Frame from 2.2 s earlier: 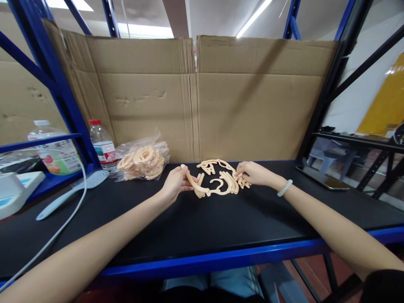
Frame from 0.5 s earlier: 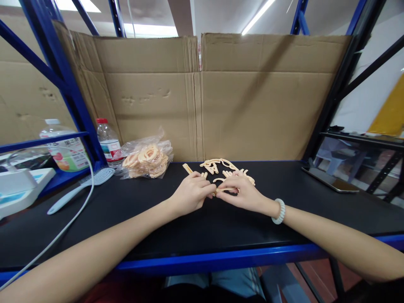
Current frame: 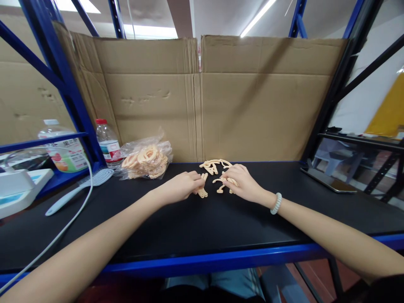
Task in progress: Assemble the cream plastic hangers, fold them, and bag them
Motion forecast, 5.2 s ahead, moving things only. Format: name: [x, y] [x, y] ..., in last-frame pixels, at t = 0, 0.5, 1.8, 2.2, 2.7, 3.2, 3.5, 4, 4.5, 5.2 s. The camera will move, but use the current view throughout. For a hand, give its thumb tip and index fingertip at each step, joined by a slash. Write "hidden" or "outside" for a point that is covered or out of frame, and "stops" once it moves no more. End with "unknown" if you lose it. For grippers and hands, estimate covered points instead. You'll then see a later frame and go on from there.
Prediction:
cream folding hanger body: [217, 162] [217, 162] [217, 162] [217, 162] [216, 162] [216, 160] [215, 160] [219, 149] [212, 164] [212, 175]
left hand: [195, 188]/[199, 191] [195, 188]/[203, 188] [207, 194]/[209, 192] [206, 193]/[208, 186] [197, 168]/[198, 165] [203, 165]/[203, 164] [202, 164]/[203, 164] [211, 166]/[208, 164] [223, 185]/[220, 185] [212, 175]/[209, 178]
right hand: [223, 182]/[222, 182] [220, 189]/[218, 189] [248, 190]/[242, 181] [248, 189]/[242, 176] [230, 165]/[232, 165] [225, 166]/[229, 164] [222, 167]/[227, 163] [224, 156]/[225, 150] [219, 172]/[219, 168] [226, 174]/[220, 164]

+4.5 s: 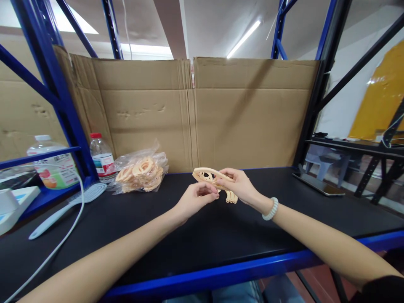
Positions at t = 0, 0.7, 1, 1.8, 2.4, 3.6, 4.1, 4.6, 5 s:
cream folding hanger body: [208, 175] [209, 187] [202, 180] [202, 209] [203, 218] [204, 217] [208, 218] [209, 215] [206, 210]
thin cream plastic strip: hidden hidden hidden [229, 176] [231, 183] [242, 161] [239, 175] [240, 175] [245, 180]
left hand: [220, 196]/[217, 195] [209, 185]/[206, 189] [194, 172]/[192, 178] [218, 194]/[217, 198] [220, 199]/[216, 211] [220, 199]/[224, 208] [215, 194]/[219, 199] [214, 193]/[218, 196] [212, 190]/[215, 188]
right hand: [215, 183]/[215, 179] [222, 185]/[216, 174] [228, 180]/[232, 184] [218, 188]/[218, 185] [220, 194]/[222, 201] [232, 172]/[232, 174] [242, 179]/[239, 173] [236, 176]/[238, 178] [205, 221]/[209, 226]

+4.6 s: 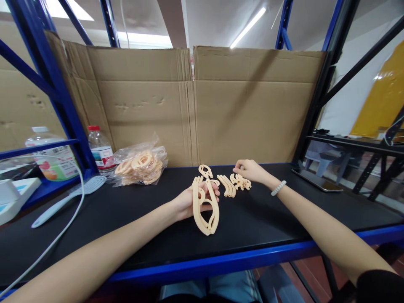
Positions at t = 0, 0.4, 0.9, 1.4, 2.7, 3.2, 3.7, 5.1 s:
cream folding hanger body: [206, 207] [203, 203] [207, 187] [196, 183] stops
cream hanger arm: hidden [212, 200] [216, 184] [209, 175] [233, 179] [235, 185] stops
left hand: [212, 186]/[216, 189] [210, 183]/[213, 182] [209, 177]/[208, 184] [198, 174]/[198, 180] [196, 177]/[197, 182] stops
right hand: [234, 170]/[237, 173] [203, 213]/[207, 218] [205, 192]/[208, 194] [213, 191]/[210, 187] [233, 181]/[233, 184] [236, 193]/[232, 192] [243, 188]/[235, 180] [242, 186]/[241, 184]

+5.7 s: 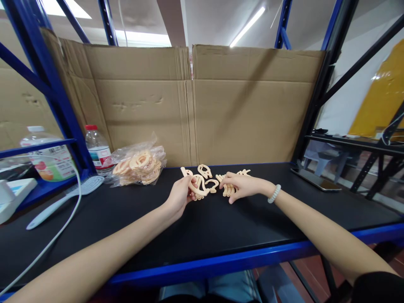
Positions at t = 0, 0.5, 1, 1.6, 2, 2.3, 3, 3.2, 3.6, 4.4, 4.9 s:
cream folding hanger body: [194, 184] [194, 184] [199, 188] [202, 189] [202, 189] [201, 187] [198, 189] [197, 193] [189, 208] [187, 198] [193, 183]
cream hanger hook: hidden hidden hidden hidden [214, 200] [214, 201] [205, 210] [199, 215] [192, 230] [188, 215] [219, 177]
thin cream plastic strip: hidden hidden hidden hidden hidden hidden [220, 175] [225, 190] [229, 202] [240, 165] [243, 168]
left hand: [193, 179]/[196, 182] [196, 177]/[195, 182] [201, 179]/[203, 186] [207, 180]/[206, 187] [207, 183]/[207, 188] [206, 181]/[207, 188] [203, 181]/[202, 186] [204, 185]/[205, 180] [201, 193]/[203, 192] [193, 173]/[194, 181] [183, 170]/[184, 174]
right hand: [230, 204]/[221, 190] [230, 203]/[222, 195] [219, 187]/[216, 179] [213, 204]/[218, 203] [213, 187]/[206, 183] [214, 183]/[208, 179] [216, 177]/[215, 172] [213, 180]/[213, 183] [209, 187]/[211, 197] [240, 165]/[235, 169] [236, 164]/[227, 159]

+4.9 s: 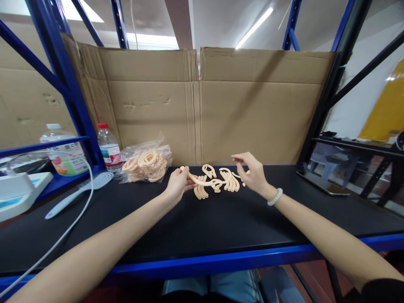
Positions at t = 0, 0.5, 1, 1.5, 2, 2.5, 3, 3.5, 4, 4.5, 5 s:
cream hanger hook: [223, 177] [221, 181] [221, 188] [223, 181] [216, 182] stops
pile of small cream clips: [252, 178] [252, 178] [252, 178] [252, 178] [252, 178] [252, 178] [252, 178] [252, 178] [252, 178] [250, 177] [247, 171]
bunch of cream hanger arms: [201, 189] [201, 189] [201, 189] [201, 189] [201, 189] [201, 189] [201, 189] [201, 189] [201, 189] [201, 178] [197, 177]
left hand: [188, 168]/[189, 172] [195, 171]/[192, 163] [209, 190]/[208, 193] [207, 184]/[207, 188] [188, 191]/[195, 195] [200, 199]/[201, 190] [205, 201]/[207, 190] [206, 195]/[207, 191] [205, 193]/[207, 187] [205, 189]/[207, 187] [204, 187]/[205, 184]
right hand: [241, 164]/[232, 159] [219, 187]/[218, 186] [215, 193]/[219, 194] [217, 182]/[218, 188] [220, 183]/[217, 184] [216, 187]/[213, 189] [217, 187]/[212, 183] [230, 190]/[226, 183] [242, 177]/[238, 167] [237, 175]/[234, 174] [247, 163]/[244, 161]

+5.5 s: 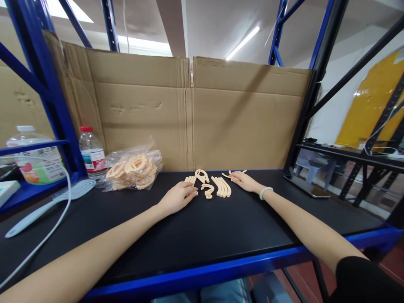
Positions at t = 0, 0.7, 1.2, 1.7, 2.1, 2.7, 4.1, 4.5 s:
folded cream plastic hanger: [202, 176] [202, 176] [202, 176] [199, 174] [203, 171] [215, 174] [197, 204] [197, 213]
cream hanger hook: [208, 191] [208, 191] [208, 191] [208, 191] [209, 191] [205, 177] stops
cream hanger hook: [208, 189] [208, 189] [208, 189] [208, 189] [209, 190] [205, 176] stops
cream hanger arm: [227, 187] [223, 181] [222, 174] hidden hidden hidden [224, 176] [224, 176]
bunch of cream hanger arms: [222, 187] [220, 183] [220, 175] hidden hidden hidden [221, 176] [221, 176]
left hand: [196, 194]/[198, 191] [196, 190]/[198, 188] [195, 186]/[197, 184] [187, 180]/[192, 176] [209, 198]/[212, 190] [202, 172]/[204, 171] [206, 194]/[201, 198] [208, 200]/[203, 211]
right hand: [232, 179]/[228, 177] [216, 194]/[210, 183] [213, 179]/[212, 174] [196, 179]/[201, 178] [199, 177]/[205, 176] [216, 182]/[214, 178] [210, 192]/[211, 189] [208, 198]/[209, 202]

